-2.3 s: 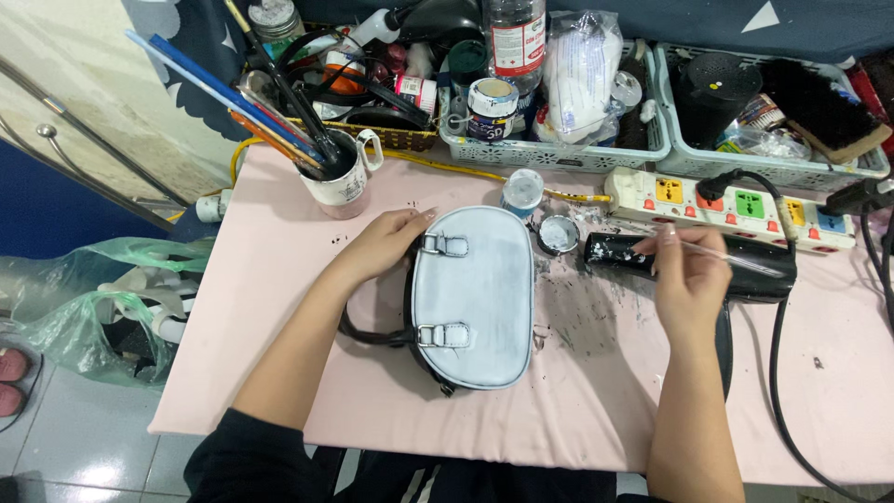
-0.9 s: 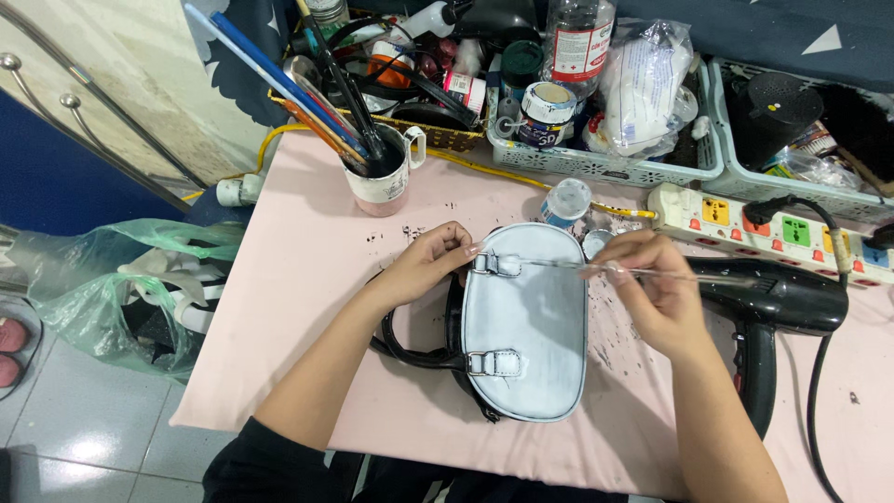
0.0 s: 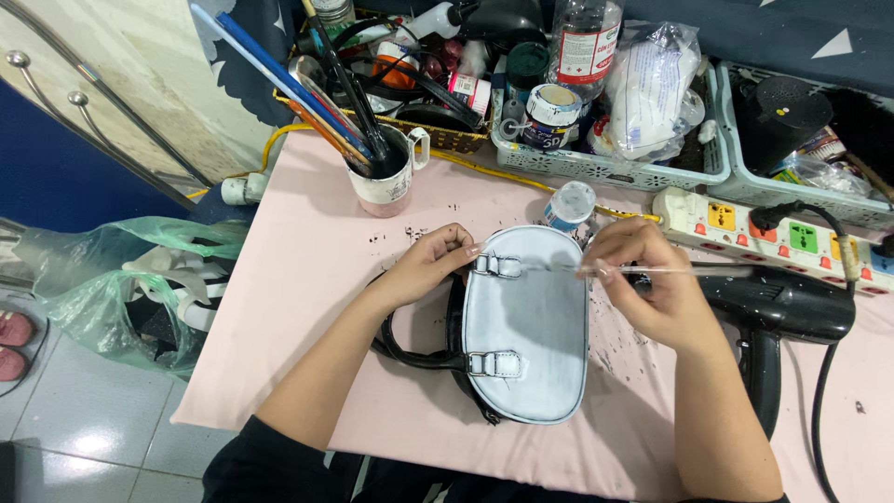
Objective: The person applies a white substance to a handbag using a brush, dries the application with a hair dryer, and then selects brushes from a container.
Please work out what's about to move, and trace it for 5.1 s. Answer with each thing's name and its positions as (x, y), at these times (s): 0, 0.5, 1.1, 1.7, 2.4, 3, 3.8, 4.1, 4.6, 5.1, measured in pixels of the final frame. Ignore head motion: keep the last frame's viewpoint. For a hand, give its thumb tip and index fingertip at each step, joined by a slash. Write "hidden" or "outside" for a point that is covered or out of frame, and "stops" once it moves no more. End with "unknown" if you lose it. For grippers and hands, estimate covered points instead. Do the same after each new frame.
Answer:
white-painted black handbag: (520, 324) (519, 324) (520, 319) (522, 317) (526, 310) (526, 309) (520, 306) (521, 305) stops
clear-handled paintbrush: (631, 270) (639, 277) (650, 281) (633, 291) (628, 326) (628, 339) stops
black hair dryer: (768, 303) (768, 303) (768, 303) (768, 303) (768, 303) (770, 299) (753, 321) (763, 322) (787, 377) (748, 406)
right hand: (596, 270)/(607, 272) (602, 278)/(612, 277) (611, 282)/(624, 280) (611, 289)/(619, 282) (658, 348)/(647, 315) (739, 364)/(762, 367) (743, 389)/(777, 378) (746, 389)/(783, 376) (763, 416)/(798, 394) (757, 403)/(805, 377)

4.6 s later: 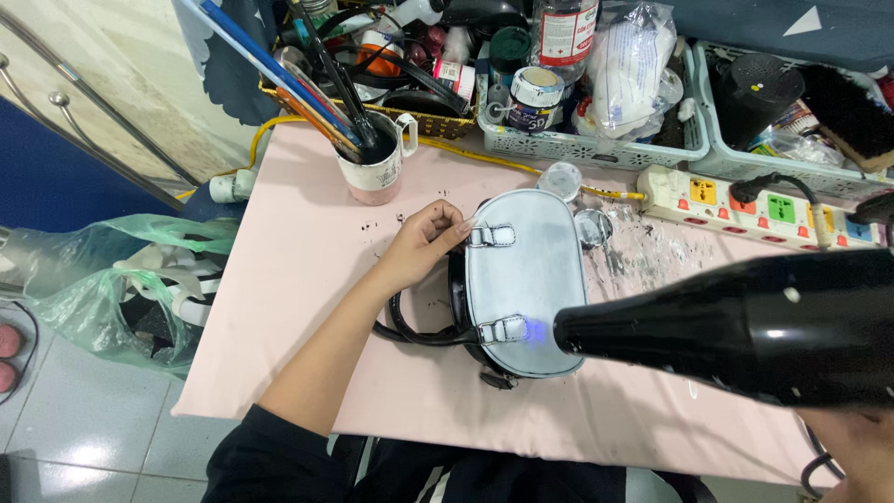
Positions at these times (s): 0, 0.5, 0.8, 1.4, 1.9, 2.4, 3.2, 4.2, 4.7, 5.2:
white-painted black handbag: (520, 285) (520, 284) (520, 283) (523, 288) (522, 288) (522, 282) (525, 285) (510, 275) stops
clear-handled paintbrush: (619, 307) (619, 307) (619, 307) (619, 307) (619, 307) (619, 307) (619, 307) (711, 229) (695, 210) (618, 162)
black hair dryer: (768, 330) (734, 359) (734, 360) (744, 239) (708, 208) (788, 205) (749, 257) (760, 257) stops
left hand: (466, 230)/(461, 231) (467, 230)/(461, 231) (467, 231)/(461, 231) (468, 232)/(464, 231) (467, 231)/(464, 231) (466, 229)/(462, 230) (471, 264)/(460, 237) (456, 246)/(447, 224) stops
right hand: (747, 369)/(779, 345) (741, 355)/(784, 326) (738, 350)/(786, 316) (727, 280)/(764, 264) (698, 266)/(735, 259) (751, 281)/(769, 291) (738, 309)/(789, 295) (695, 236)/(680, 217) (670, 205)/(669, 204) (595, 152)/(597, 158)

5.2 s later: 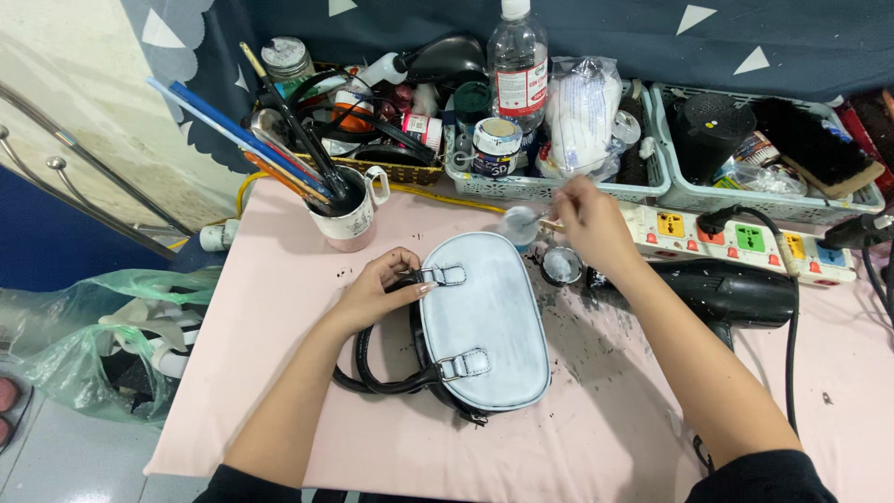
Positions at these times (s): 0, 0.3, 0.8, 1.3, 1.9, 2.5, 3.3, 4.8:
clear-handled paintbrush: (576, 210) (621, 203) (622, 256) (619, 279) (639, 304) (662, 309) (578, 299) (304, 247)
small black lid with white paint: (562, 264) (562, 264) (562, 264) (562, 264) (573, 304) (570, 301) (448, 248) (352, 260)
long black paintbrush with tan bristles: (292, 122) (292, 122) (292, 122) (292, 122) (292, 122) (292, 122) (292, 122) (306, 105)
left hand: (427, 293)/(418, 275) (428, 293)/(419, 276) (427, 290)/(417, 268) (427, 269)/(411, 236) (558, 307)/(574, 277) (551, 321)/(567, 291) (457, 284)/(431, 228) (339, 252)/(338, 249)
right hand: (556, 199)/(559, 204) (616, 194)/(613, 203) (624, 248)/(622, 252) (609, 270)/(612, 277) (629, 299)/(628, 302) (646, 301)/(648, 310) (544, 280)/(546, 270) (304, 102)/(329, 99)

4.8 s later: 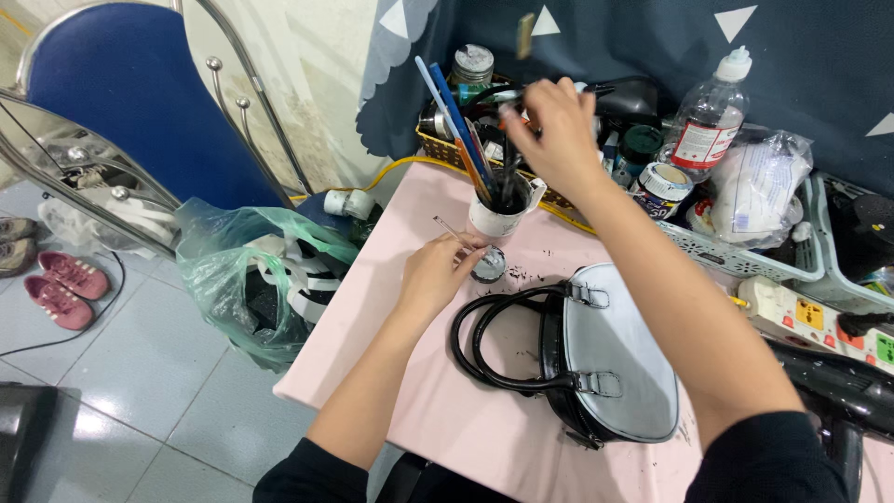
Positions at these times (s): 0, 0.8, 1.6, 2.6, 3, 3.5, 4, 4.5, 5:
clear-handled paintbrush: (461, 239) (456, 239) (514, 249) (539, 238) (549, 242) (553, 243) (633, 272) (874, 410) (870, 441)
small black lid with white paint: (487, 264) (488, 266) (491, 263) (504, 264) (504, 264) (507, 264) (540, 265) (707, 351) (724, 385)
long black paintbrush with tan bristles: (515, 119) (630, 108) (521, 122) stops
left hand: (484, 253)/(480, 250) (477, 252)/(473, 247) (490, 266)/(484, 248) (500, 287)/(484, 257) (500, 287)/(485, 259) (501, 286)/(488, 255) (530, 291)/(517, 255) (687, 376)/(701, 328) (706, 401)/(720, 365)
right hand: (509, 115)/(530, 119) (611, 105)/(622, 111) (520, 241)/(523, 232) (536, 226)/(534, 238) (541, 235)/(543, 247) (546, 236)/(540, 248) (633, 268)/(623, 271) (858, 402)/(836, 403) (875, 441)/(852, 440)

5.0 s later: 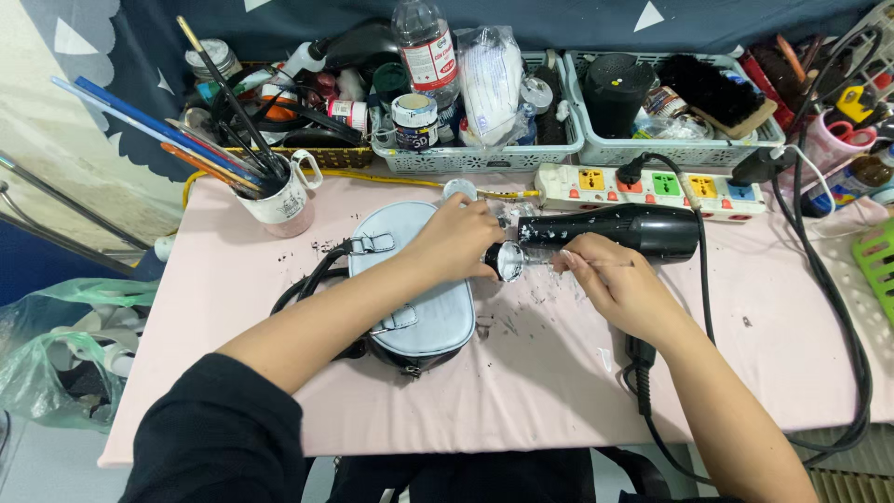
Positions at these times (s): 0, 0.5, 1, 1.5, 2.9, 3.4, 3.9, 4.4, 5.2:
clear-handled paintbrush: (573, 261) (543, 245) (531, 245) (526, 245) (524, 253) (525, 256) (524, 257) (567, 233) (543, 274)
small black lid with white paint: (507, 261) (489, 266) (489, 266) (489, 266) (489, 266) (483, 260) (478, 259) (478, 258) (484, 264)
left hand: (489, 283)/(491, 246) (460, 280)/(481, 247) (467, 249)/(485, 243) (431, 208)/(436, 184) (342, 254)/(336, 237) stops
right hand: (572, 260)/(566, 266) (538, 242)/(542, 254) (522, 242)/(527, 244) (523, 246)/(532, 248) (523, 243)/(521, 252) (525, 248)/(528, 258) (525, 249)/(522, 258) (597, 212)/(580, 229) (552, 267)/(557, 277)

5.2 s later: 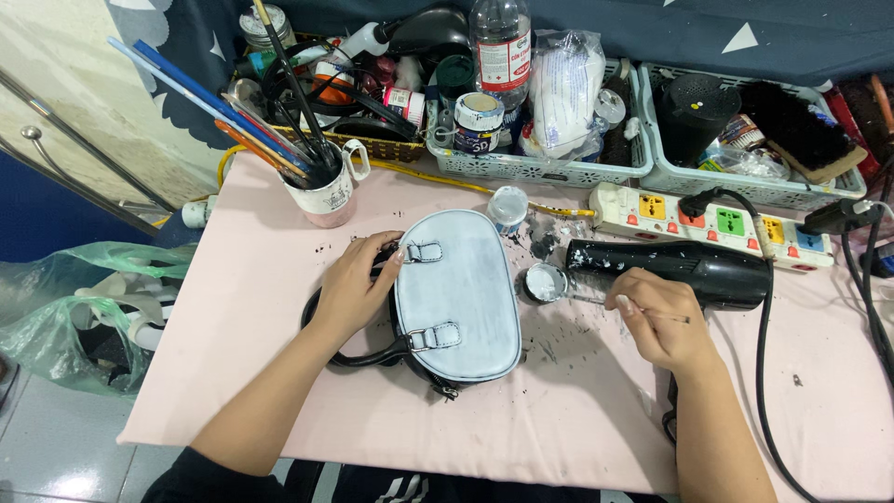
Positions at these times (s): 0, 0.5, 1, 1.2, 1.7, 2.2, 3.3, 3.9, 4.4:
white-painted black handbag: (453, 296) (453, 296) (453, 296) (453, 296) (453, 296) (453, 296) (453, 296) (454, 296) (462, 281)
clear-handled paintbrush: (615, 303) (628, 281) (606, 279) (605, 275) (607, 273) (607, 267) (613, 286) (643, 253) (618, 294)
small black lid with white paint: (545, 282) (549, 283) (547, 274) (544, 265) (545, 258) stops
right hand: (626, 298)/(630, 309) (638, 267)/(635, 276) (609, 276)/(611, 280) (604, 273)/(610, 278) (610, 268)/(607, 271) (612, 261)/(605, 261) (620, 276)/(604, 285) (667, 241)/(651, 250) (629, 298)/(650, 297)

